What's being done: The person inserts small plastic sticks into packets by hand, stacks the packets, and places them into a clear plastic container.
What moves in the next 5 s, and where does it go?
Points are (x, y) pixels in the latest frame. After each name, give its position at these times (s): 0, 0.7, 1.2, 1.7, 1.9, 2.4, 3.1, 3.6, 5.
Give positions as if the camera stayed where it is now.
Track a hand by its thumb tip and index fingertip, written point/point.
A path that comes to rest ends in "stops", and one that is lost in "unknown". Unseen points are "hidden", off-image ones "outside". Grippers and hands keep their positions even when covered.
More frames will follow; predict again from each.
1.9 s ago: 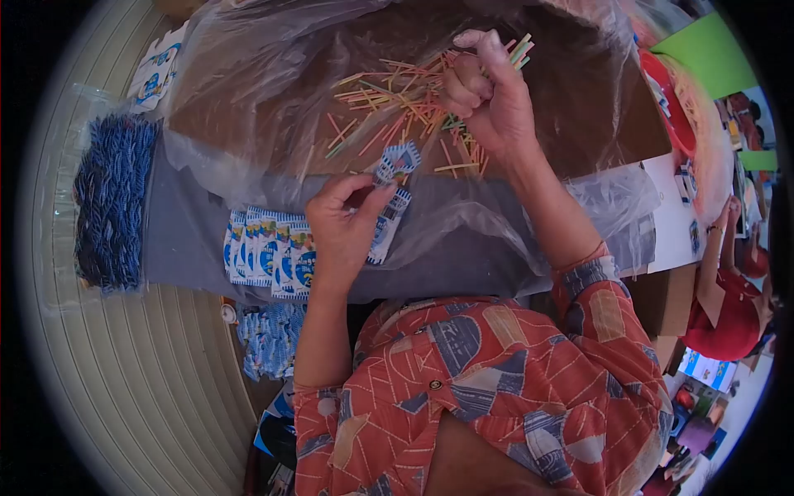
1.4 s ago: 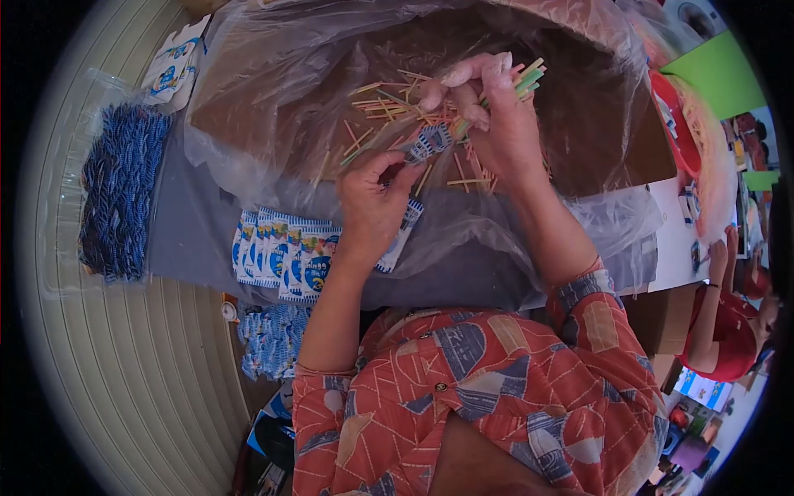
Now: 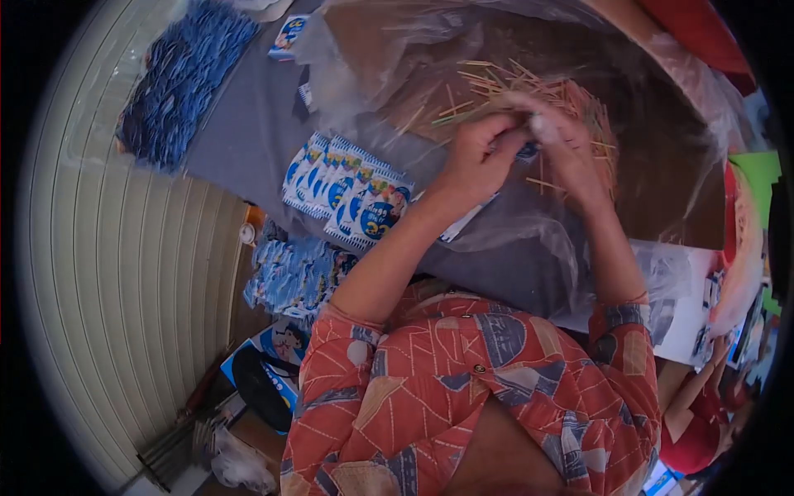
blue and white packet: (522, 145) (432, 212) (378, 203) stops
blue and white packet: (466, 218) (466, 218) (466, 218) (467, 188) (472, 192) (475, 194) (470, 193) (532, 159) (526, 171)
bunch of colored plastic sticks: hidden hidden hidden hidden (593, 94) (588, 131) (570, 133) (607, 158) hidden
left hand: (523, 140)/(531, 136) (438, 225)/(437, 209) (465, 215)/(463, 187) (465, 222)/(464, 204) (475, 224)/(476, 210) (476, 222)/(479, 207) (457, 211)/(462, 198) (513, 178)/(513, 170) (508, 183)/(508, 179)
right hand: (551, 108)/(517, 91) (484, 197)/(472, 170) (584, 111)/(592, 106) (577, 113)/(583, 101) (595, 114)/(599, 99) (566, 114)/(566, 115) (551, 121)/(553, 105) (635, 126)/(565, 94) (545, 171)/(510, 118)

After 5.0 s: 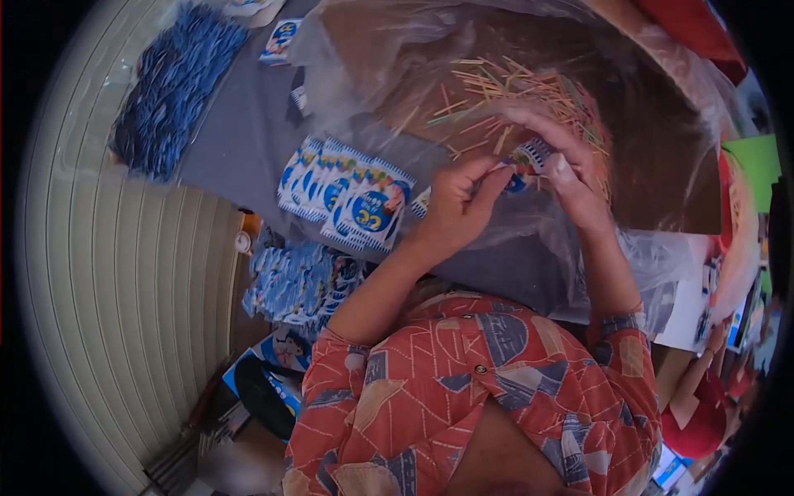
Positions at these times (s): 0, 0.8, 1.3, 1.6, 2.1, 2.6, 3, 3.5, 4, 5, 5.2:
blue and white packet: (524, 165) (398, 208) stops
blue and white packet: (423, 202) (423, 202) (423, 202) (423, 202) (453, 185) (449, 185) (429, 186) (449, 188) (447, 190) (523, 162) (541, 163)
bunch of colored plastic sticks: hidden hidden hidden hidden hidden (602, 144) (610, 165) (598, 143) (619, 126) (667, 163) (657, 168)
left hand: (506, 178)/(505, 174) (483, 215)/(469, 191) (477, 212)/(471, 200) (475, 208)/(467, 198) (473, 214)/(472, 198) (472, 211)/(475, 200) (467, 211)/(468, 202) (470, 211)/(470, 196) (466, 211)/(468, 199) (550, 181)/(548, 166) (570, 181)/(571, 168)
right hand: (544, 163)/(506, 113) (560, 92)/(576, 93) (603, 90)/(603, 79) (606, 163)/(610, 142) (597, 155)/(599, 136) (584, 131)/(575, 130) (604, 140)/(592, 136) (578, 153)/(582, 142) (608, 128)/(602, 119) (670, 142)/(634, 127) (666, 145)/(621, 134)

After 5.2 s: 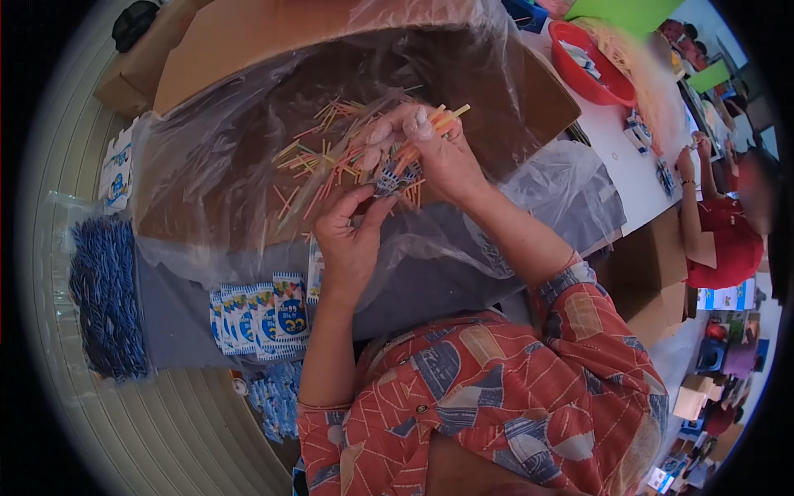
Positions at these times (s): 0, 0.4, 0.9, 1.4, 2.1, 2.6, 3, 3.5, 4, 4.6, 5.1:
blue and white packet: (395, 181) (388, 176) (381, 184) (371, 190) (349, 177) (355, 223) (363, 265) (326, 284) (327, 285) (277, 304) (283, 308)
bunch of colored plastic sticks: (429, 133) (420, 136) (412, 144) hidden hidden hidden hidden hidden hidden hidden hidden
left hand: (389, 199)/(383, 188) (395, 186)/(389, 175) (388, 184)/(386, 172) (380, 183)/(377, 164) (337, 179)/(350, 183) (357, 226)/(354, 211) (373, 264)/(366, 250) (324, 294)/(316, 288) (326, 291)/(301, 265) (276, 312)/(255, 296) (287, 312)/(267, 296)
right hand: (415, 106)/(373, 137) (394, 131)/(377, 164) (381, 148)/(377, 169) (365, 140)/(351, 117) (389, 137)/(381, 112) (375, 201)/(360, 185) (380, 245)/(364, 235) (419, 142)/(413, 130) (411, 128)/(410, 116) (410, 125)/(414, 115) (397, 107)/(407, 96)

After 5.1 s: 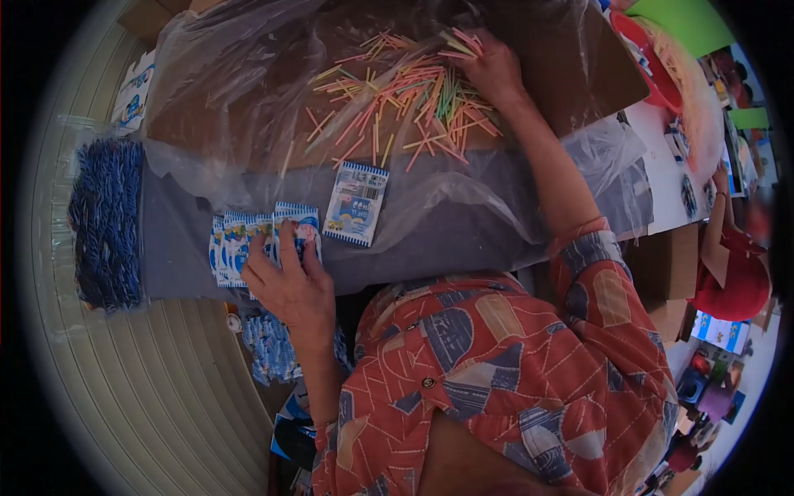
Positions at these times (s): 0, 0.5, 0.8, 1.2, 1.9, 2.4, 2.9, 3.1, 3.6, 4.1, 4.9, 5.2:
blue and white packet: (356, 203) (358, 194) (361, 191) (358, 195) (401, 132) (412, 100) (404, 83) (391, 113) (403, 168) (386, 178) (312, 244) (307, 251)
bunch of colored plastic sticks: (465, 47) (471, 56) (481, 65) (488, 70) (462, 77) (436, 72) hidden hidden hidden hidden hidden hidden
left hand: (302, 242)/(283, 220) (376, 221)/(369, 202) (369, 215)/(365, 199) (363, 223)/(361, 206) (412, 141)/(406, 129) (426, 108)/(421, 96) (406, 99)/(402, 86) (387, 128)/(383, 109) (397, 184)/(388, 166) (394, 192)/(384, 179) (292, 229)/(287, 207) (417, 235)/(399, 184)
right hand: (454, 48)/(465, 41) (448, 61)/(442, 64) (445, 76)/(443, 70) (457, 60)/(443, 67) (450, 65)/(382, 87) (406, 68)/(379, 78) (437, 50)/(419, 19) (479, 123)/(479, 114) (487, 99)/(475, 65) (388, 195)/(360, 164) (490, 90)/(488, 64) (495, 56)/(487, 26)

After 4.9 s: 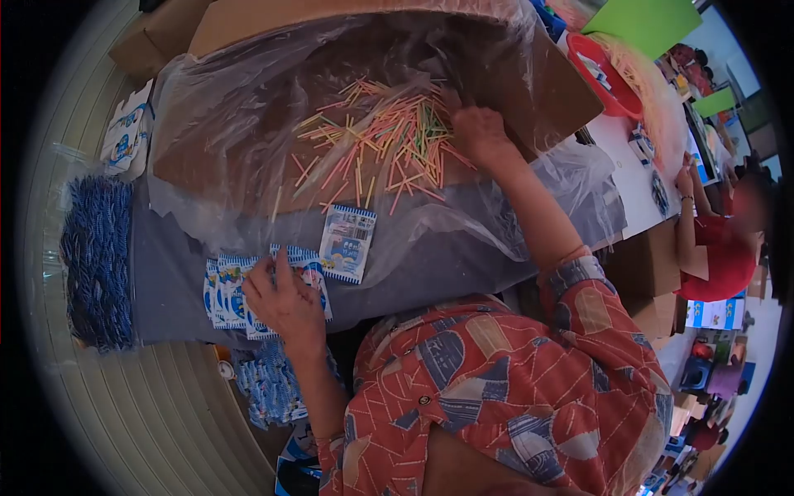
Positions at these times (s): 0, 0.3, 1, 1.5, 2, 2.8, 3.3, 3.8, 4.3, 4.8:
blue and white packet: (347, 243) (347, 243) (347, 243) (346, 232) (352, 230) (366, 200) (406, 143) (411, 136) (402, 151) (403, 163)
bunch of colored plastic sticks: hidden hidden hidden hidden (452, 101) (461, 102) (445, 89) (445, 93) (431, 111) hidden
left hand: (287, 269)/(282, 248) (405, 265)/(386, 220) (428, 260)/(432, 251) (368, 252)/(356, 235) (354, 251)/(351, 238) (357, 215)/(350, 208) (394, 164)/(390, 152) (405, 159)/(401, 145) (403, 160)/(398, 145) (396, 181)/(393, 168)
right hand: (460, 128)/(456, 103) (462, 96)/(454, 68) (429, 139)/(448, 125) (447, 138)/(432, 116) (429, 109)/(429, 97) (448, 84)/(404, 103) (436, 64)/(386, 101) (431, 74)/(392, 108) (404, 106)/(377, 127) (435, 58)/(387, 77)

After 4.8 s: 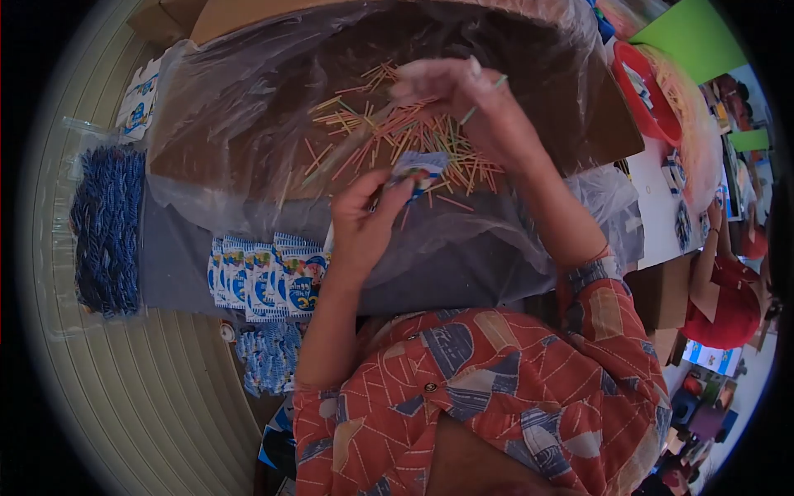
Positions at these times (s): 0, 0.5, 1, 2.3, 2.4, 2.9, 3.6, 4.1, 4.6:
blue and white packet: (416, 174) (303, 273) (293, 287) stops
blue and white packet: (344, 233) (344, 233) (352, 226) (362, 223) (363, 212) (403, 182) (400, 191) (392, 148) (390, 176)
bunch of colored plastic sticks: hidden hidden (483, 95) (482, 118) (487, 115) (455, 140) (433, 162) (422, 122) hidden
left hand: (407, 189)/(406, 172) (305, 262)/(288, 246) (376, 249)/(370, 233) (357, 239)/(352, 231) (362, 229)/(355, 223) (405, 194)/(399, 186) (399, 182)/(394, 168) (397, 164)/(400, 152) (408, 174)/(411, 160)
right hand: (462, 63)/(406, 76) (459, 146)/(463, 128) (473, 104)/(476, 100) (451, 112)/(433, 103) (461, 106)/(433, 95) (433, 139)/(373, 130) (386, 187)/(365, 156) (388, 110)/(353, 117) (381, 157)/(353, 149)

